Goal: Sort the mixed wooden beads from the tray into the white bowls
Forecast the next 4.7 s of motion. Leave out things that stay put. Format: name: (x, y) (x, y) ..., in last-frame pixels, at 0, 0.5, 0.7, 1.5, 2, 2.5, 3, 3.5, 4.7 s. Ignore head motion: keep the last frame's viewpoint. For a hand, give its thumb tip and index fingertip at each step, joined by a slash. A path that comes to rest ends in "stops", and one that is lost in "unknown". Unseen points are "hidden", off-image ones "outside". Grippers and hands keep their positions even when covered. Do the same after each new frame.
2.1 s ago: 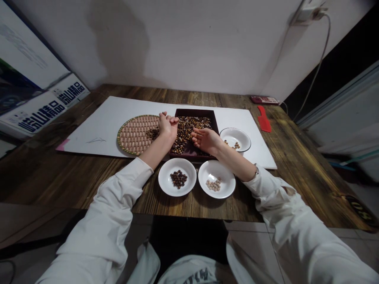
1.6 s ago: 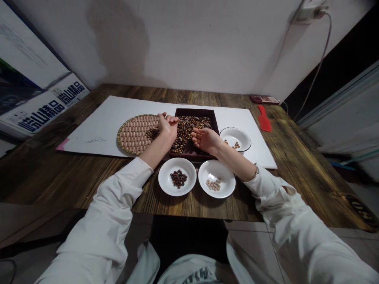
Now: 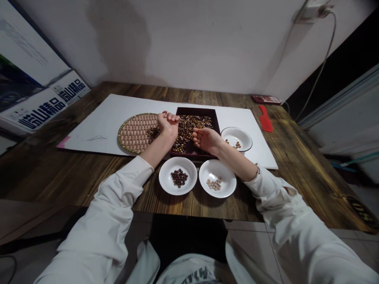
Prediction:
small pale wooden bead: hidden hidden hidden hidden hidden (183, 111) (194, 114) (205, 130) (207, 162)
left hand: (166, 111)/(164, 115) (167, 112)/(167, 111) (168, 111)/(168, 109) (173, 107)/(176, 107) (174, 102)/(179, 109) (183, 114)/(182, 113) (195, 111)/(195, 117) (207, 126)/(198, 133) (202, 162)/(205, 162)

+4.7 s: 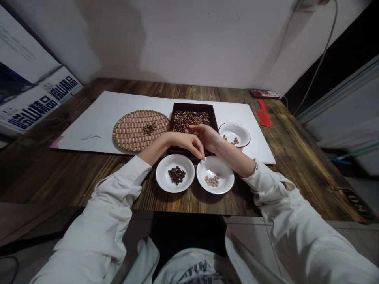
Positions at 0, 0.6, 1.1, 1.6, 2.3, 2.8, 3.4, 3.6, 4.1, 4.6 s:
left hand: (199, 159)/(202, 159) (202, 162)/(206, 160) (204, 163)/(208, 161) (205, 161)/(209, 161) (204, 162)/(208, 161) (205, 161)/(209, 161) (204, 162)/(209, 161) (205, 161)/(209, 161) (207, 156)/(209, 160) (210, 130)/(206, 149)

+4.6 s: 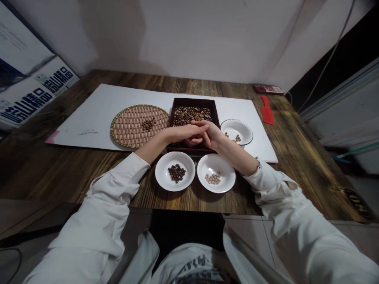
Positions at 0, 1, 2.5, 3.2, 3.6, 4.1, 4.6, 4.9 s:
left hand: (212, 126)/(207, 146) (202, 139)/(207, 140) (205, 136)/(198, 144) (209, 136)/(198, 138) (208, 134)/(198, 140) (206, 136)/(205, 138) (195, 114)/(198, 113) (192, 114)/(193, 112)

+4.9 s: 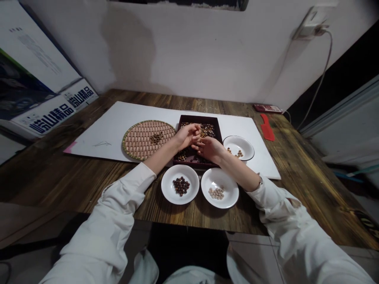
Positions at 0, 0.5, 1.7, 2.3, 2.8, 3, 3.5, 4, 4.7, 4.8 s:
left hand: (197, 130)/(198, 129) (189, 123)/(188, 124) (178, 121)/(176, 120) (177, 121)/(173, 121) (175, 122)/(172, 122) stops

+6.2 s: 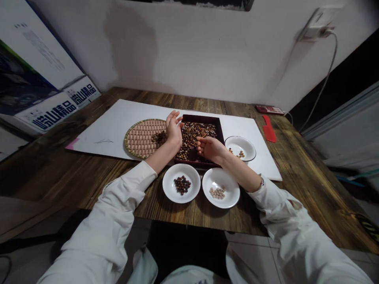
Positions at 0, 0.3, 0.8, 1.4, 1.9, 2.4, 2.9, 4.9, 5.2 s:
left hand: (177, 117)/(176, 112) (193, 124)/(195, 118) (200, 135)/(208, 133) (199, 135)/(200, 133) (199, 137)/(199, 138) (195, 142)/(197, 140) (196, 142)/(198, 141) stops

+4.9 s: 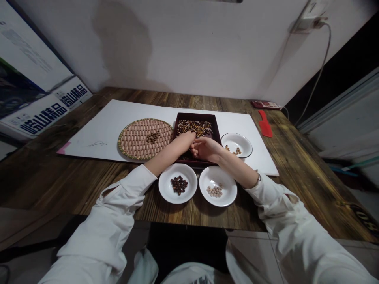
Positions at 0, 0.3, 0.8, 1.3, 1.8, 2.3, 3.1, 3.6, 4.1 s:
left hand: (192, 138)/(194, 142) (192, 139)/(193, 141) (193, 144)/(193, 147) (199, 133)/(198, 141) (200, 132)/(205, 138) (201, 136)/(205, 137) (204, 131)/(204, 132) (201, 136)/(201, 135) (199, 136)/(201, 134)
right hand: (194, 142)/(195, 142) (194, 142)/(195, 142) (195, 142)/(197, 141) (198, 140)/(200, 139) (201, 137)/(203, 135) (201, 137)/(203, 135) (205, 131)/(205, 134) (199, 132)/(199, 134) (198, 132)/(196, 134)

